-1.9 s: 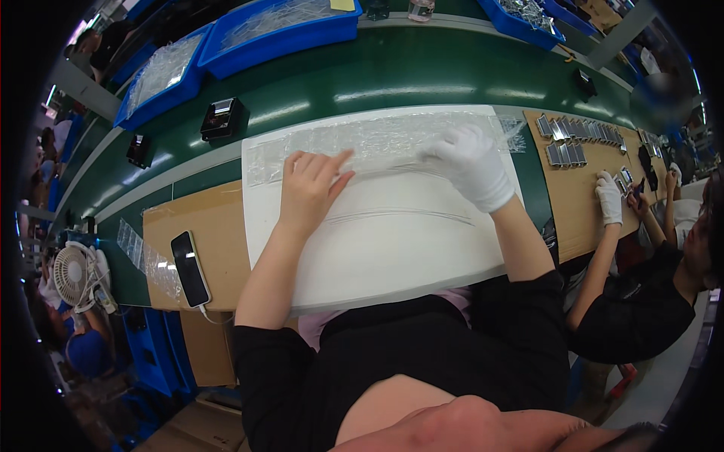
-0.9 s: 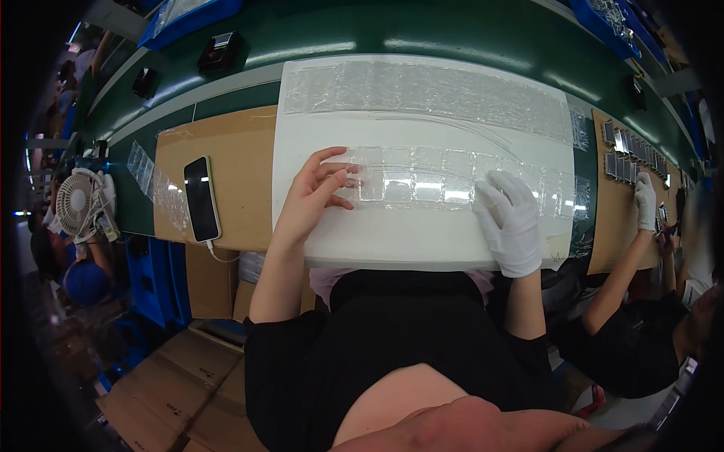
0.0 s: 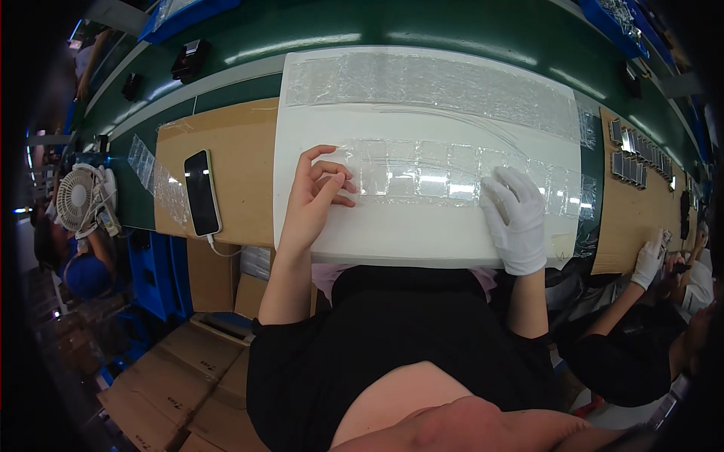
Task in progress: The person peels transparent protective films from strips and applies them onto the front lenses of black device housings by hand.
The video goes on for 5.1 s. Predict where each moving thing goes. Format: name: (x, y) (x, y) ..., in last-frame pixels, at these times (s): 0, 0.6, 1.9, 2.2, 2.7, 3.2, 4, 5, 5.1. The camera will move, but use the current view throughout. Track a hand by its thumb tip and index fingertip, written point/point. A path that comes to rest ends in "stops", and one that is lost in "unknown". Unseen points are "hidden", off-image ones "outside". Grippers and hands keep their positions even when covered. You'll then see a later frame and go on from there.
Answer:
transparent film strip: (462, 174) (462, 176) (463, 173) (466, 175) (478, 178) (484, 178) (474, 179) (429, 162) (422, 159)
left hand: (341, 178)/(334, 150) (344, 182)/(335, 152) (346, 195)/(338, 164) (350, 197)/(338, 167) (367, 200)/(344, 169) (388, 195)/(358, 165) (382, 198)/(347, 169) (323, 194)/(319, 172) (318, 191)/(316, 169)
right hand: (489, 203)/(490, 181) (490, 204)/(490, 182) (410, 198)/(404, 185) (387, 199)/(382, 186) (394, 204)/(389, 188) (409, 202)/(405, 185) (387, 204)/(390, 188) (419, 117)/(423, 115) (416, 112)/(419, 110)

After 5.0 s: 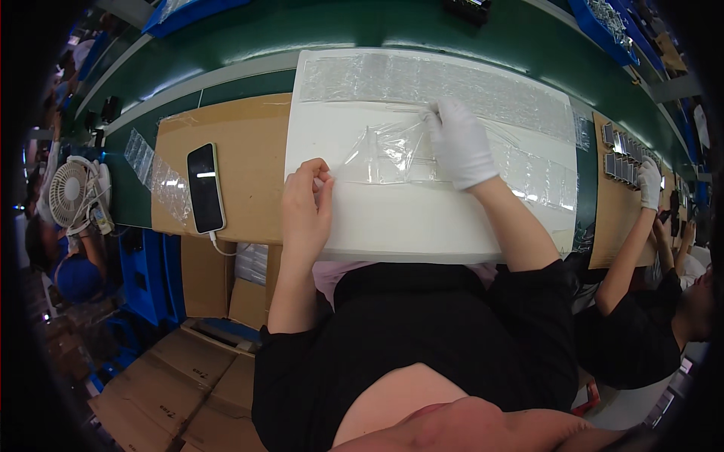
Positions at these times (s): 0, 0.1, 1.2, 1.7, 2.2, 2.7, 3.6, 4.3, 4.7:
transparent film strip: (436, 162) (429, 159) (478, 163) (429, 151) (437, 150) (447, 155) (444, 155) (449, 165) (460, 169)
left hand: (333, 192)/(329, 170) (327, 189)/(327, 166) (366, 209)/(385, 181) (394, 217)/(413, 185) (398, 217)/(409, 180) (406, 215)/(422, 180) (438, 222)/(454, 189) (447, 237)/(463, 203) (440, 241)/(458, 205)
right hand: (428, 118)/(432, 116) (425, 113)/(428, 111) (398, 143)/(410, 137) (424, 160)/(435, 158) (443, 162)/(453, 165) (469, 157)/(482, 157) (476, 148)/(488, 154) (527, 180)/(536, 184) (548, 192)/(560, 195)

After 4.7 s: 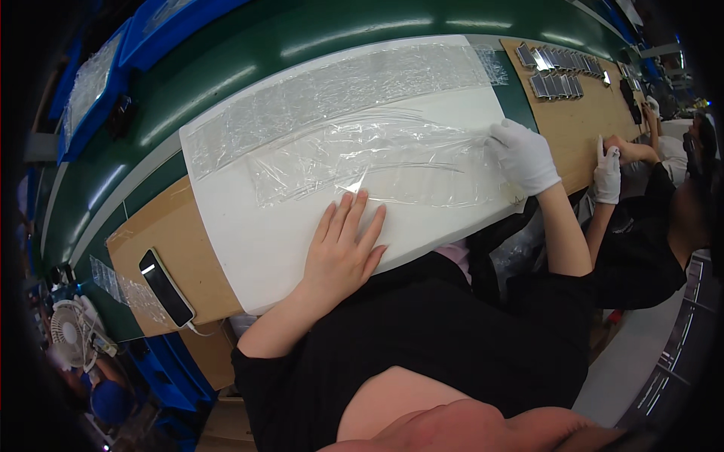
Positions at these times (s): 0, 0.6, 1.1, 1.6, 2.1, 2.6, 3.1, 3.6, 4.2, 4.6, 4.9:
transparent film strip: (379, 164) (388, 167) (379, 166) (399, 158) (382, 156) (380, 198) (374, 201) (383, 197) (364, 219) stops
black device housing: (121, 116) (121, 116) (125, 154) (180, 207) (180, 207) (180, 207) (180, 207) (180, 207) (180, 207) (175, 190) (285, 225)
left hand: (382, 249)/(383, 209) (147, 123)/(142, 94) (143, 165)/(134, 157) (305, 184)/(297, 160) (232, 174)/(237, 162) (246, 219)/(232, 191) (254, 228)/(249, 207) (248, 218)/(246, 199) (246, 228)/(245, 206) (169, 205)/(169, 190) (232, 156)/(267, 179)
right hand: (479, 149)/(495, 145) (507, 152)/(503, 150) (514, 137)/(507, 130) (514, 129)/(510, 122) (520, 122)/(513, 111) (511, 131)/(510, 114) (484, 151)/(470, 137) (486, 143)/(483, 123) (523, 137)/(521, 117) (454, 125)/(431, 100) (331, 196)/(322, 181)

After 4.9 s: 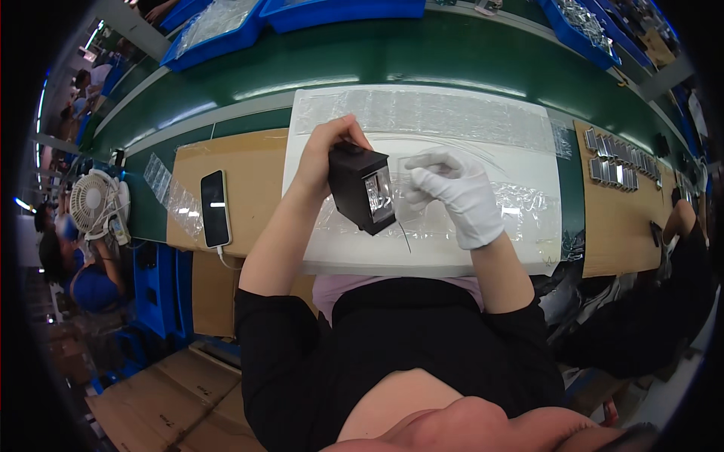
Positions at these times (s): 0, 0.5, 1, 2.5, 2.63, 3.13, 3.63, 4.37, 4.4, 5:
transparent film strip: (436, 218) (436, 218) (445, 203) (411, 200) (404, 202) (399, 196) (417, 203) (417, 189) (419, 188) (424, 187)
black device housing: (362, 188) (405, 148) (193, 71) stops
left hand: (344, 119)/(362, 149) (391, 92)/(402, 116) (354, 139)/(336, 127) (306, 173)/(296, 152) (303, 170)/(289, 152) (308, 176)/(314, 164) (298, 177)/(300, 168) (295, 167)/(300, 158) (297, 167)/(301, 158) (291, 168)/(294, 152)
right hand: (410, 176)/(407, 165) (418, 182)/(420, 178) (421, 182)/(429, 174) (422, 187)/(423, 180) (423, 187)/(423, 177) (430, 188)/(429, 178) (525, 214)/(530, 201) (527, 176)/(527, 176) (530, 175)/(529, 173) (508, 199)/(531, 169)

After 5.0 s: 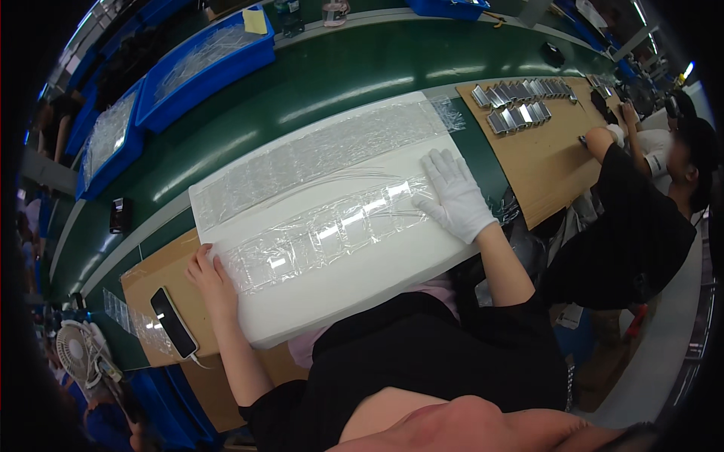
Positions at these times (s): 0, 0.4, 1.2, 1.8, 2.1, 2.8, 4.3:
left hand: (216, 261)/(212, 246) (210, 256)/(201, 244) (199, 260)/(187, 253) (398, 301)/(415, 289) (394, 296)/(410, 286) (398, 281)/(420, 260) (392, 271)/(410, 246)
right hand: (419, 198)/(431, 158) (411, 191)/(419, 153) (414, 181)/(411, 158) (411, 180)/(409, 158) (415, 175)/(414, 153) (423, 169)/(418, 148) (436, 157)/(434, 149)

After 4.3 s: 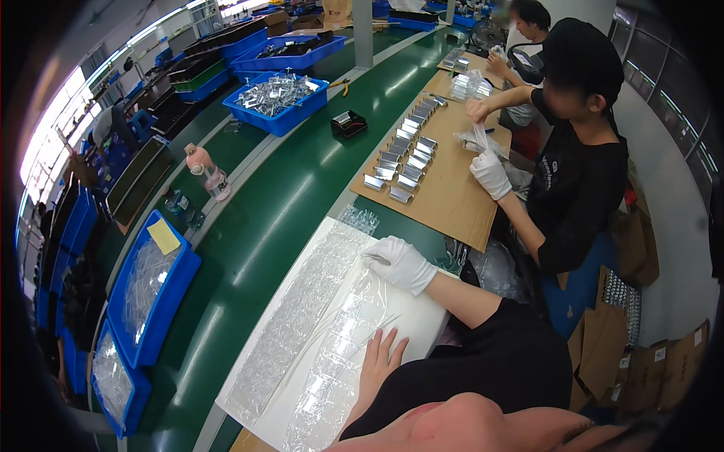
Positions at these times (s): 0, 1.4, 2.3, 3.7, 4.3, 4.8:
right hand: (374, 260)/(368, 254) (399, 222)/(399, 215) (395, 226)/(395, 202) (403, 210)/(400, 234) (396, 217)/(397, 239) (393, 224)/(398, 239)

